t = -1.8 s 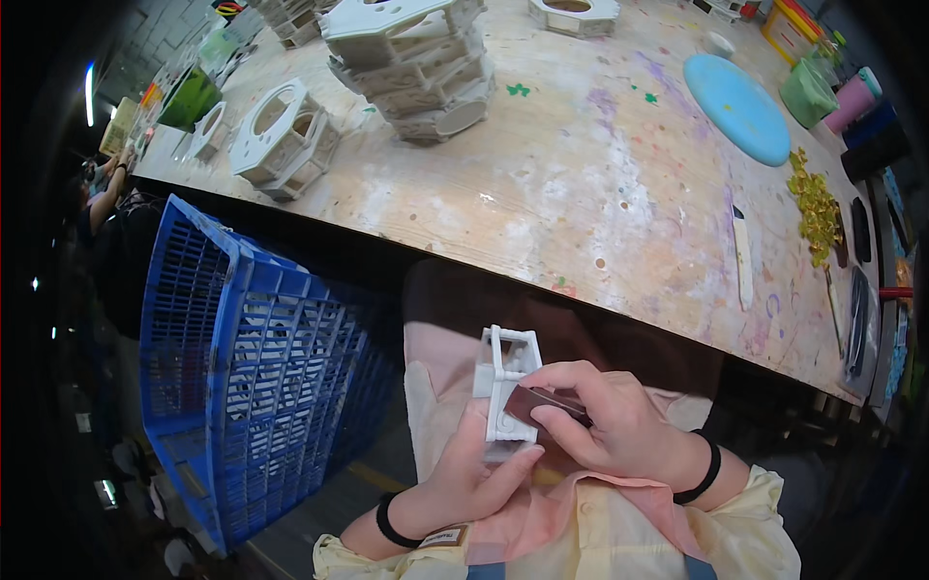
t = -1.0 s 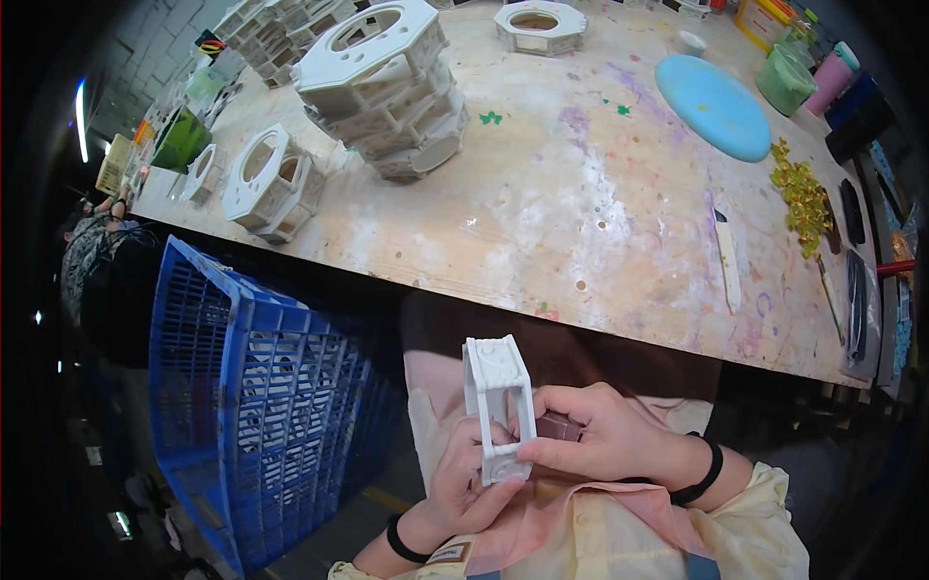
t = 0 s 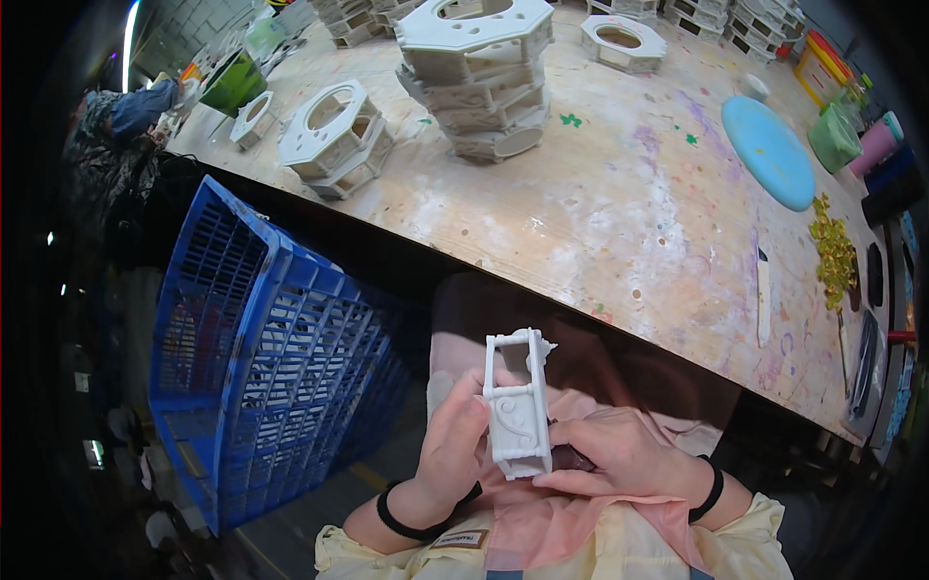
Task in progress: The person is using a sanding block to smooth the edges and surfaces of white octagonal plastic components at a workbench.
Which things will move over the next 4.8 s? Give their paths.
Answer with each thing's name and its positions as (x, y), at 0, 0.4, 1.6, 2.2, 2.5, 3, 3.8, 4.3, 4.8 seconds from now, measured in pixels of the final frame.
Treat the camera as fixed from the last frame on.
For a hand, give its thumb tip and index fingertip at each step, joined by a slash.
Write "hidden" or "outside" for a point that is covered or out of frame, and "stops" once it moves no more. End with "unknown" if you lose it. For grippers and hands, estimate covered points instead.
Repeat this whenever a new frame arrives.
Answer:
brown sanding block: (570, 458) (553, 416) (579, 419) (616, 369) (608, 393) (608, 364) (588, 400) (589, 407) (589, 413)
white octagonal plastic frame: (518, 403) (522, 392) (520, 405) (516, 409) (503, 404) (521, 428) (500, 424) (502, 412) (479, 378)
left hand: (471, 393)/(516, 382) (522, 438)/(507, 413) (554, 465)/(550, 441) (550, 466)/(544, 439) (534, 455)/(510, 399) (523, 464)/(521, 416) (437, 442)/(495, 385) (410, 391)/(492, 362) (417, 385)/(413, 335)
right hand: (543, 482)/(553, 447) (545, 472)/(551, 437) (568, 420)/(573, 384) (596, 391)/(604, 357) (596, 403)/(604, 361) (596, 375)/(603, 343) (559, 427)/(580, 399) (562, 420)/(579, 411) (574, 399)/(576, 396)

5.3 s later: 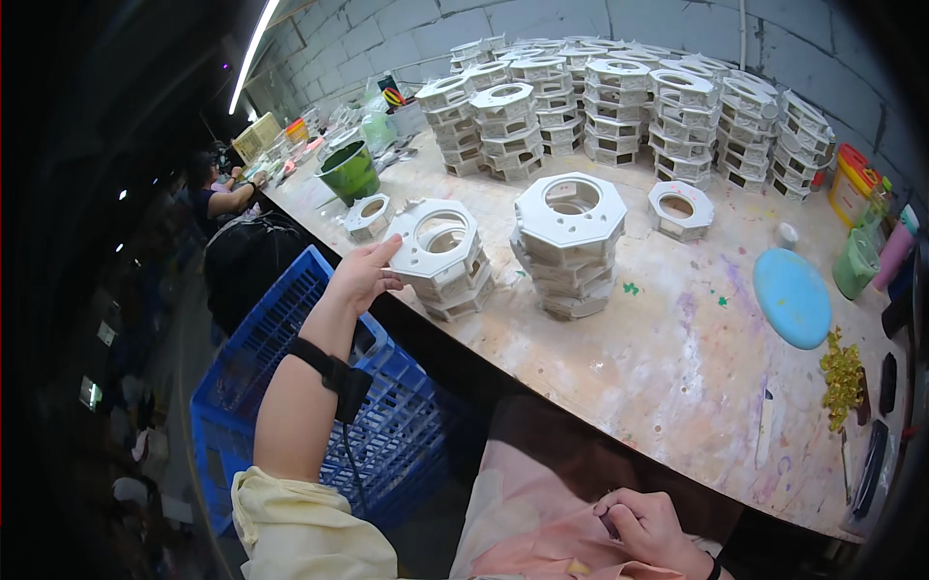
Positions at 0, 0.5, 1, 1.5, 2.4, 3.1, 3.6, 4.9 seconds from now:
brown sanding block: (607, 518) (606, 522) (606, 524) (625, 515) (605, 505) (657, 499) (621, 497) (668, 444)
white octagonal plastic frame: (570, 212) (570, 212) (570, 212) (587, 226) (569, 494) (556, 518) (558, 531) (632, 466)
left hand: (396, 235)/(405, 251) (413, 237)/(405, 255) (567, 258)/(546, 199) (607, 299)/(605, 246) (500, 490)/(498, 423) (509, 468)/(565, 469) (519, 480)/(573, 485) (608, 447)/(642, 462)
right hand: (613, 505)/(602, 512) (612, 507)/(601, 515) (605, 510)/(598, 511) (623, 512)/(620, 504) (612, 506)/(598, 512) (630, 506)/(645, 490) (589, 516)/(609, 485) (663, 449)/(675, 423)

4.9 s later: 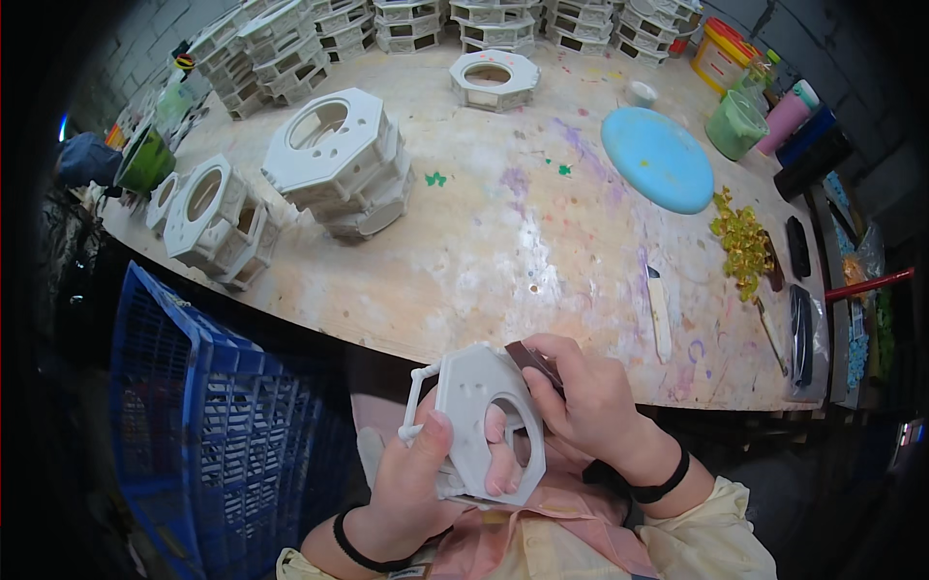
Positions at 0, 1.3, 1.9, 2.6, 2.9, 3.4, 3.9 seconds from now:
brown sanding block: (533, 365) (510, 342) (508, 343) (540, 354) (512, 360) (520, 345) (548, 342)
white octagonal plastic frame: (479, 425) (455, 390) stops
left hand: (432, 412)/(498, 407) (396, 333)/(466, 372) (397, 339)/(465, 374) (395, 339)/(460, 371) (393, 337)/(458, 372) (389, 332)/(465, 360) (390, 339)/(469, 352)
right hand: (528, 371)/(532, 337) (513, 349)/(506, 329) (512, 351)/(506, 327) (530, 350)/(522, 324) (512, 354)/(498, 331) (519, 355)/(508, 328) (541, 347)/(533, 317)

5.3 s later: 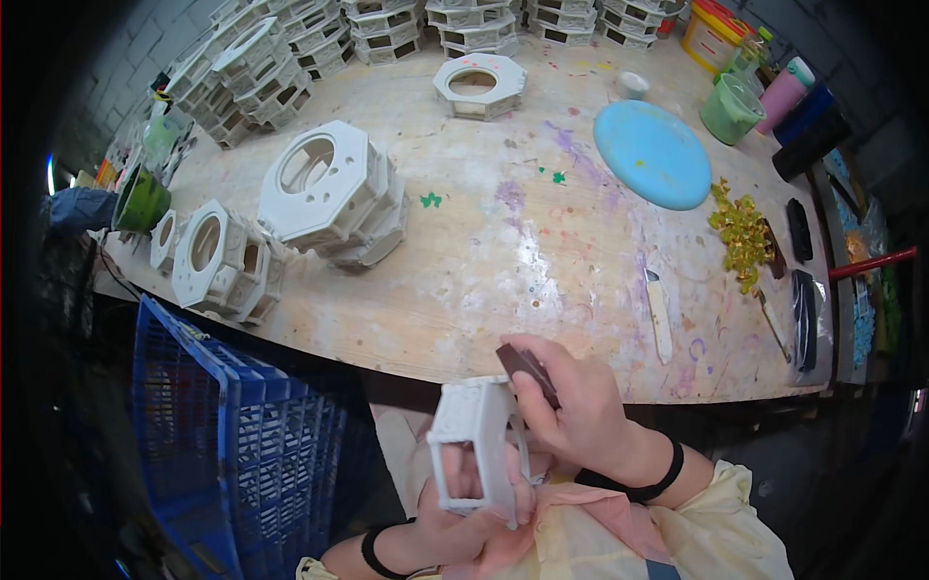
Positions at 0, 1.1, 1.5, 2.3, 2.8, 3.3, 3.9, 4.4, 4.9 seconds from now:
brown sanding block: (527, 373) (553, 344) (528, 373) (520, 367) (546, 374) (525, 364) (519, 353) (531, 406) (500, 444)
white octagonal plastic frame: (479, 447) (469, 445) (471, 431) (477, 431) (485, 430) (434, 441) (476, 437) (429, 431) (435, 434)
left hand: (502, 508)/(497, 445) (480, 496)/(479, 423) (439, 461)/(476, 398) (465, 463)/(485, 397) (487, 457)/(489, 387) (369, 483)/(445, 412) (471, 512)/(499, 425) (492, 481)/(455, 421) (498, 484)/(465, 424)
right hand: (515, 382)/(510, 343) (544, 349)/(543, 307) (526, 379)/(511, 348) (521, 371)/(511, 341) (543, 378)/(530, 343) (506, 393)/(520, 375) (510, 404)/(516, 370) (536, 413)/(517, 360) (501, 460)/(477, 428)

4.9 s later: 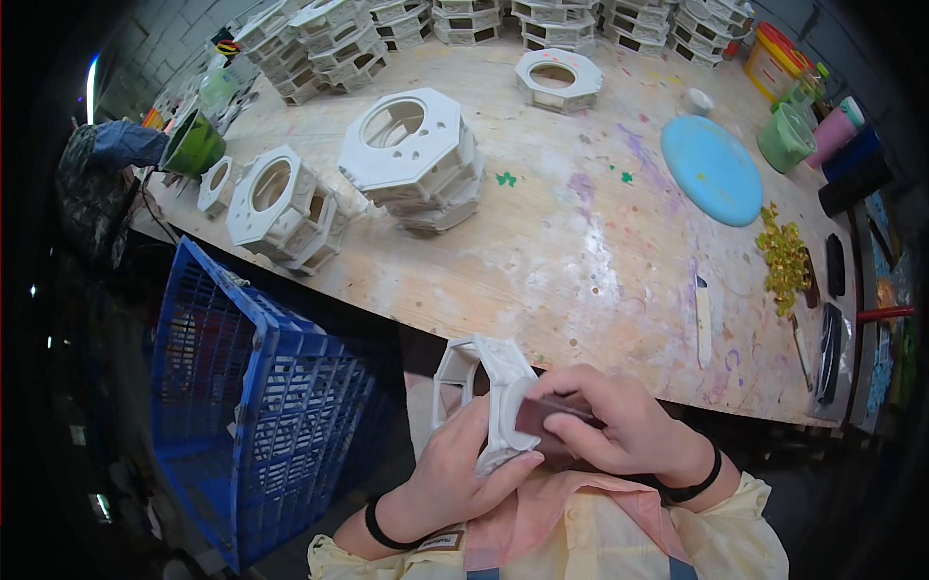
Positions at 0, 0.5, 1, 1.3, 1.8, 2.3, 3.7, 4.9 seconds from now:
brown sanding block: (552, 416) (572, 391) (554, 406) (575, 384) (561, 395) (573, 382) (557, 400) (575, 393)
left hand: (536, 460)/(516, 395) (505, 447)/(510, 391) (511, 446)/(504, 386) (531, 439)/(498, 375) (549, 439)/(513, 382) (558, 427)/(530, 371) (543, 440)/(514, 381) (526, 452)/(512, 387)
right hand: (550, 432)/(534, 397) (576, 396)/(564, 372) (555, 409)/(558, 385) (570, 384)/(574, 367) (548, 405)/(563, 374) (560, 382)/(568, 358) (547, 397)/(556, 368) (570, 385)/(565, 363)

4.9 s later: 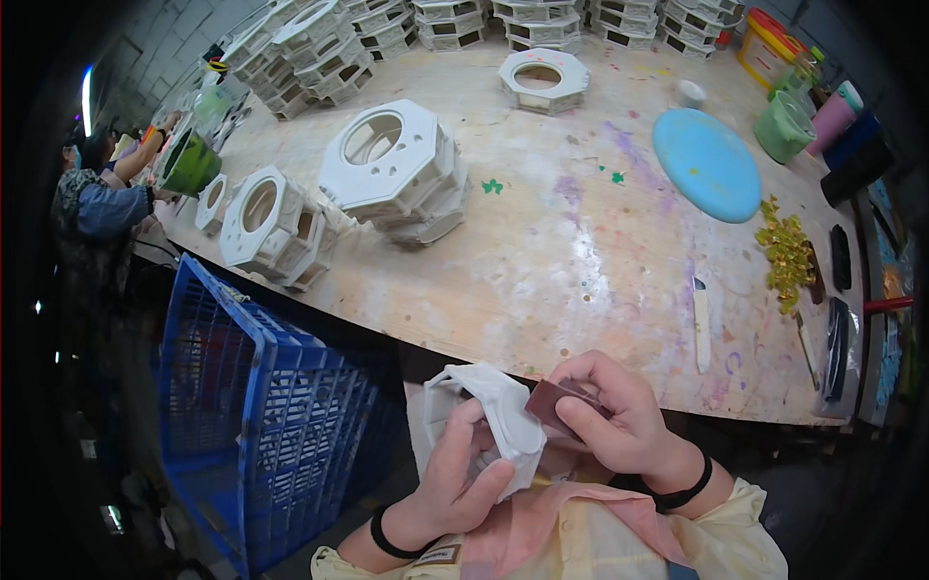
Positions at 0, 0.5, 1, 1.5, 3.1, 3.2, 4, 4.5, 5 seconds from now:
brown sanding block: (563, 406) (541, 429) (551, 434) (551, 392) hidden hidden hidden hidden hidden
white octagonal plastic frame: (483, 428) (492, 432) (495, 433) (459, 415) (521, 384) (526, 384) (570, 346) (530, 306) (482, 389)
left hand: (515, 465)/(501, 399) (508, 473)/(511, 406) (502, 473)/(504, 408) (513, 464)/(490, 401) (316, 352)/(310, 326) (266, 295)/(263, 282) (260, 214)/(254, 197) (252, 239)/(248, 224) (233, 229)/(231, 214)
right hand: (558, 398)/(553, 376) (548, 423)/(544, 397) (551, 429)/(542, 406) (551, 398)/(543, 390) (570, 417)/(578, 386) (584, 410)/(586, 380) (621, 389)/(627, 348) (615, 363)/(608, 334) (526, 423)/(544, 390)

